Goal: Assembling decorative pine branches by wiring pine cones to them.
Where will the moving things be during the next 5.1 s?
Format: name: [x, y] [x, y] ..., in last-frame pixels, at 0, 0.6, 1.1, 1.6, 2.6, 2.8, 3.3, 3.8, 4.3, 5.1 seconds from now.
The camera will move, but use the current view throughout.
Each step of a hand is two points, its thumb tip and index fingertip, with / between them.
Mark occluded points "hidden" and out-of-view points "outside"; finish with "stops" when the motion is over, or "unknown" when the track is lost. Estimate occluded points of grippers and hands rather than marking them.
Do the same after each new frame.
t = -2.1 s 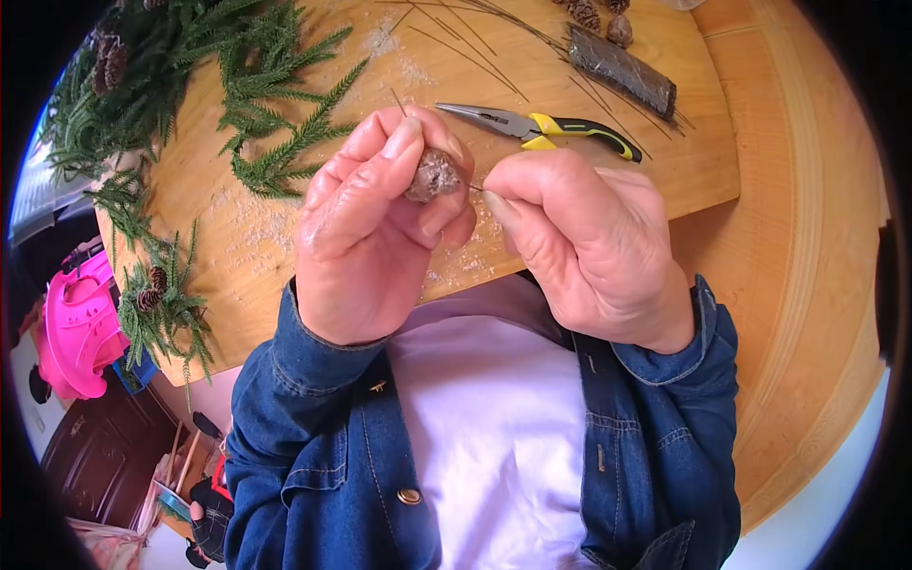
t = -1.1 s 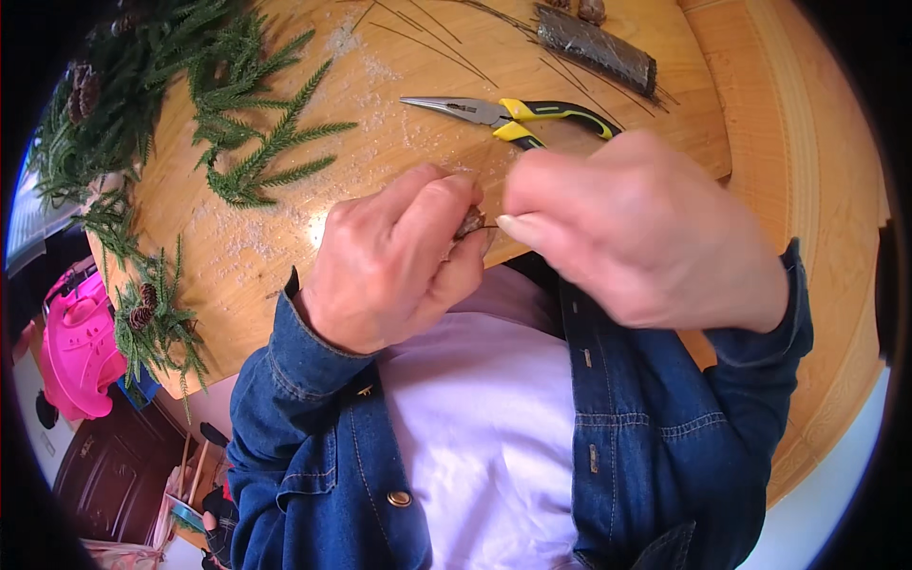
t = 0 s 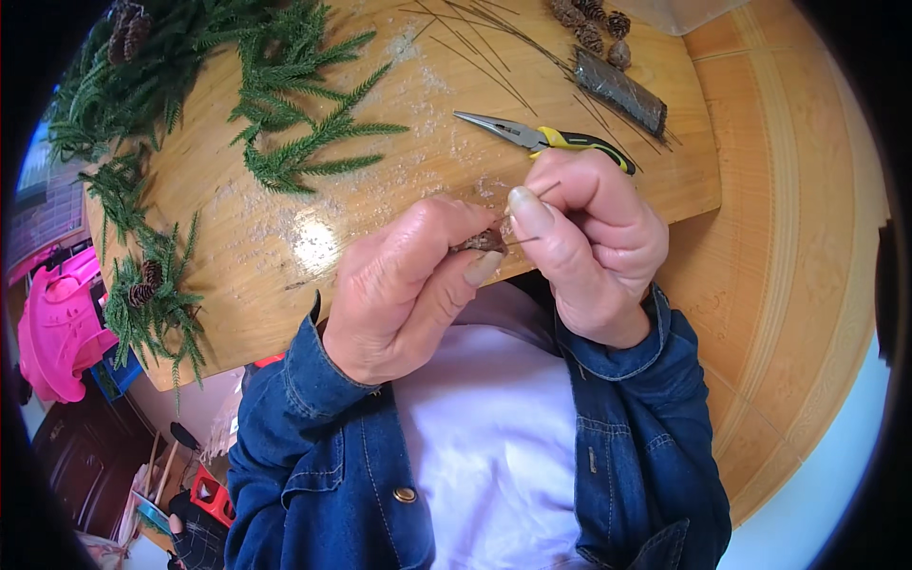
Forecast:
small frosted pine cone: [482, 241] [478, 249] [476, 255] [470, 272] [475, 258] [483, 234] [463, 222] [481, 194] [513, 197] [526, 210]
thin brown wire: [514, 224] [483, 225] hidden hidden [502, 246] [518, 197] [515, 192] [513, 187] [505, 174] [519, 190]
green artificial pine sprig: [285, 54] [285, 54] [285, 54] [285, 54] [285, 54] [285, 54] [285, 54] [285, 54] [285, 54] [301, 64]
left hand: [484, 266]/[489, 230] [474, 247]/[488, 238] [479, 265]/[495, 257] [472, 277]/[494, 263] [474, 302]/[487, 255] [472, 258]/[472, 220] [450, 237]/[444, 209] [427, 221]/[422, 179] [231, 132]/[217, 144] [264, 73]/[266, 55]
right hand: [519, 208]/[530, 219] [504, 233]/[519, 231] [495, 270]/[501, 257] [512, 296]/[496, 274] [510, 250]/[537, 250] [505, 221]/[534, 230] [540, 183]/[554, 200] [472, 218]/[457, 171] [495, 212]/[482, 173] [508, 236]/[513, 190]

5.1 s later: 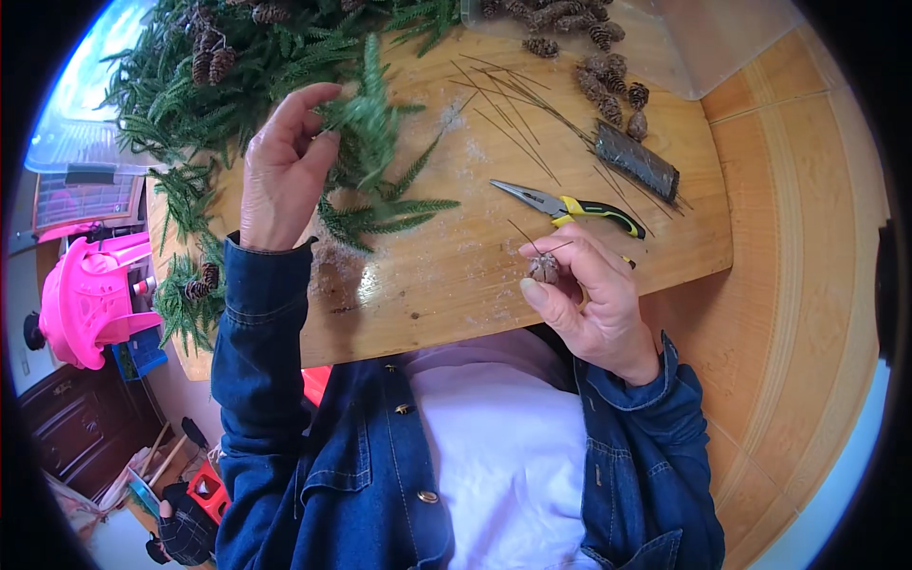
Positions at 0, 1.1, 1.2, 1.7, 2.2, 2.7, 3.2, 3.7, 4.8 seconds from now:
small frosted pine cone: [543, 268] [552, 238] [561, 231] [521, 213] [539, 203] [550, 192] [529, 216] [551, 227] [513, 263]
thin brown wire: [539, 251] [558, 214] [565, 208] [516, 196] [549, 176] [561, 164] [539, 195] hidden hidden
green artificial pine sprig: [366, 121] [420, 101] [412, 95] [447, 201] [470, 201] [472, 191] [459, 195] [456, 202] [450, 236]
left hand: [335, 125]/[337, 109] [401, 96]/[383, 104] [397, 99]/[383, 111] [420, 163]/[431, 150] [418, 190]/[436, 177] [409, 199]/[429, 174] [414, 211]/[421, 172] [418, 217]/[417, 187] [402, 214]/[418, 188]
right hand: [526, 288]/[533, 251] [538, 259]/[537, 219] [544, 254]/[543, 214] [520, 228]/[511, 185] [534, 216]/[517, 179] [546, 193]/[527, 178] [521, 229]/[509, 208] [530, 237]/[537, 197] [502, 275]/[503, 237]

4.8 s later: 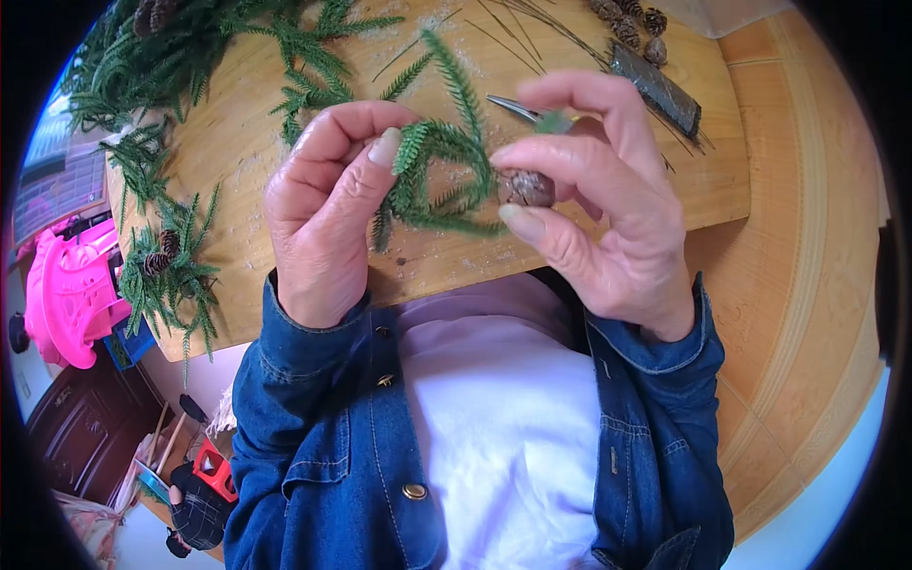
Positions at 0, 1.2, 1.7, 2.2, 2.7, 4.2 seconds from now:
small frosted pine cone: [524, 190] [510, 212] [492, 208] [480, 205] [470, 189] [456, 237]
thin brown wire: hidden [492, 178] [472, 170] [464, 168] [452, 140] [440, 185]
green artificial pine sprig: [439, 160] [431, 154] [429, 160] [424, 162] [432, 174] [472, 217]
left hand: [376, 134]/[397, 103] [399, 195]/[386, 170] [397, 202]/[384, 176] [379, 202]/[371, 165] [407, 217]/[401, 187] [445, 211]/[449, 196]
right hand: [510, 206]/[512, 156] [486, 236]/[503, 187] [471, 234]/[488, 184] [458, 228]/[480, 178] [450, 218]/[466, 167] [508, 181]/[521, 157]

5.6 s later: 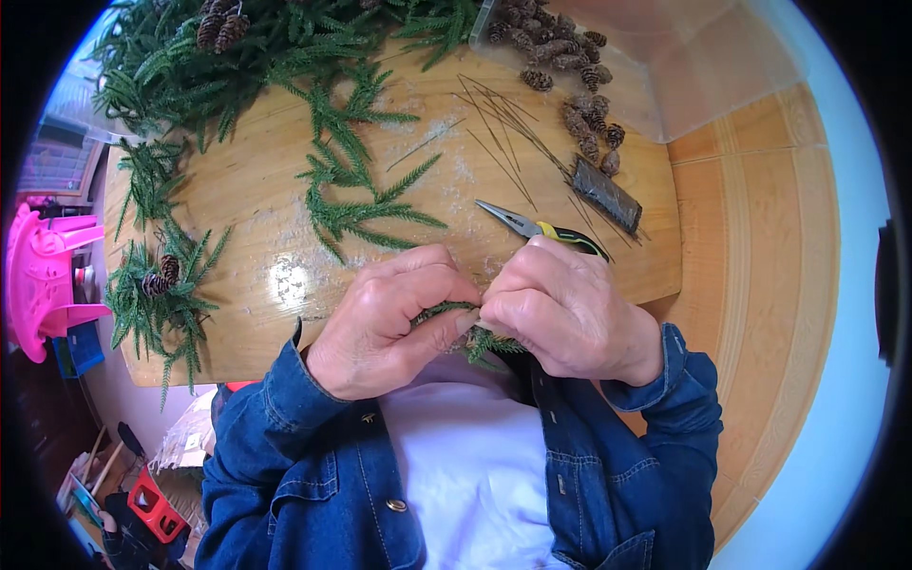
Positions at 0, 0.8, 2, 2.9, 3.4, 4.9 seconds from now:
thin brown wire: hidden hidden hidden [492, 333] [446, 244] [444, 240]
green artificial pine sprig: [477, 335] [475, 300] [482, 336] [484, 344] [447, 290] [447, 298]
yellow and black needle-nose pliers: [544, 235] [544, 235] [544, 235] [544, 235] [544, 235] [530, 301]
left hand: [469, 327]/[470, 310] [458, 292]/[460, 277] [470, 325]/[476, 306] [473, 338]/[480, 326] [423, 266]/[435, 247] [428, 263]/[436, 251]
right hand: [500, 320]/[504, 310] [494, 307]/[505, 294] [498, 319]/[525, 309] [511, 348]/[528, 340] [568, 286]/[586, 255] [546, 360]/[538, 330]

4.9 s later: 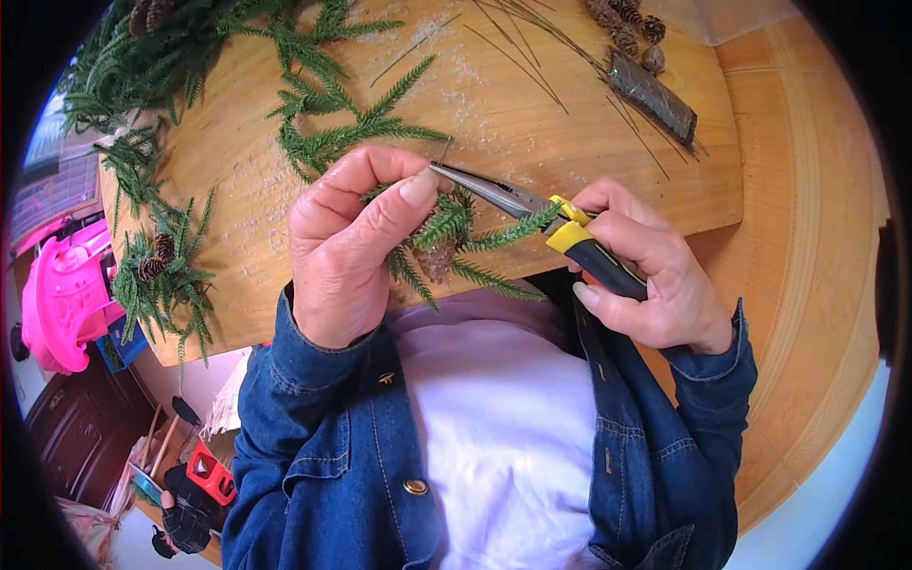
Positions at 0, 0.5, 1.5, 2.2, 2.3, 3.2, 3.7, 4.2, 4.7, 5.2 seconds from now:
small frosted pine cone: [436, 256] [438, 254] [421, 275] [431, 261] [434, 260] [456, 258] [426, 251] hidden hidden hidden
thin brown wire: [443, 154] [444, 154] [422, 187] hidden hidden hidden hidden hidden hidden hidden
green artificial pine sprig: [449, 228] [450, 224] [444, 240] [444, 222] [451, 226] [463, 229] [434, 219] [129, 285] [135, 279] [135, 279]
yellow and black needle-nose pliers: [564, 225] [566, 215] [556, 223] [616, 247] [608, 241] [572, 247] [589, 216] [620, 163] [602, 144] [602, 142]
left hand: [418, 185]/[429, 168] [421, 176]/[432, 168] [404, 185]/[419, 172] [406, 199]/[406, 171] [403, 207]/[398, 174] [415, 239]/[418, 185] [387, 246]/[386, 198] [117, 300]/[101, 293] [132, 296]/[111, 273] [276, 226]/[260, 183]
right hand: [590, 301]/[578, 262] [592, 285]/[581, 255] [586, 273]/[579, 252] [626, 358]/[609, 290] [644, 369]/[612, 294] [597, 319]/[594, 294] [622, 323]/[603, 273] [619, 225]/[629, 205] [624, 179]/[637, 156] [536, 57]/[551, 38]

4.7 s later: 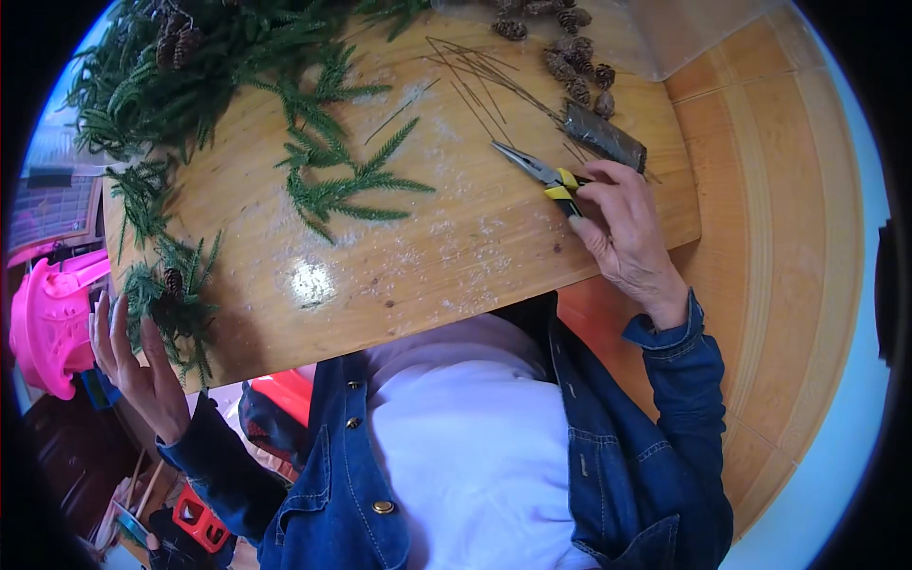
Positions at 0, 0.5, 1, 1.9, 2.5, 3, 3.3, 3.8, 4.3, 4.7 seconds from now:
thin brown wire: hidden hidden [488, 54] [477, 37] [603, 81] [588, 109] [590, 136] [459, 254] [443, 239] [450, 233]
small brown pine cone: [509, 28] [509, 28] [509, 28] [509, 28] [509, 28] [507, 60] [504, 90] [435, 229] [436, 236] [458, 248]
left hand: [138, 323]/[118, 298] [292, 259]/[279, 222] [385, 147]/[374, 127] [459, 4]/[435, 37] [489, 30]/[501, 22] [511, 43]/[511, 28] [483, 105]/[483, 86] [440, 262]/[423, 204] [441, 268]/[428, 216] [454, 276]/[443, 220]
right hand: [582, 213]/[591, 191] [501, 113]/[513, 95] [517, 91]/[526, 87] [512, 72]/[520, 61] [608, 99]/[601, 104] [604, 126]/[597, 124] [604, 166]/[597, 156] [493, 275]/[494, 261] [492, 274]/[491, 264] [499, 268]/[499, 251]

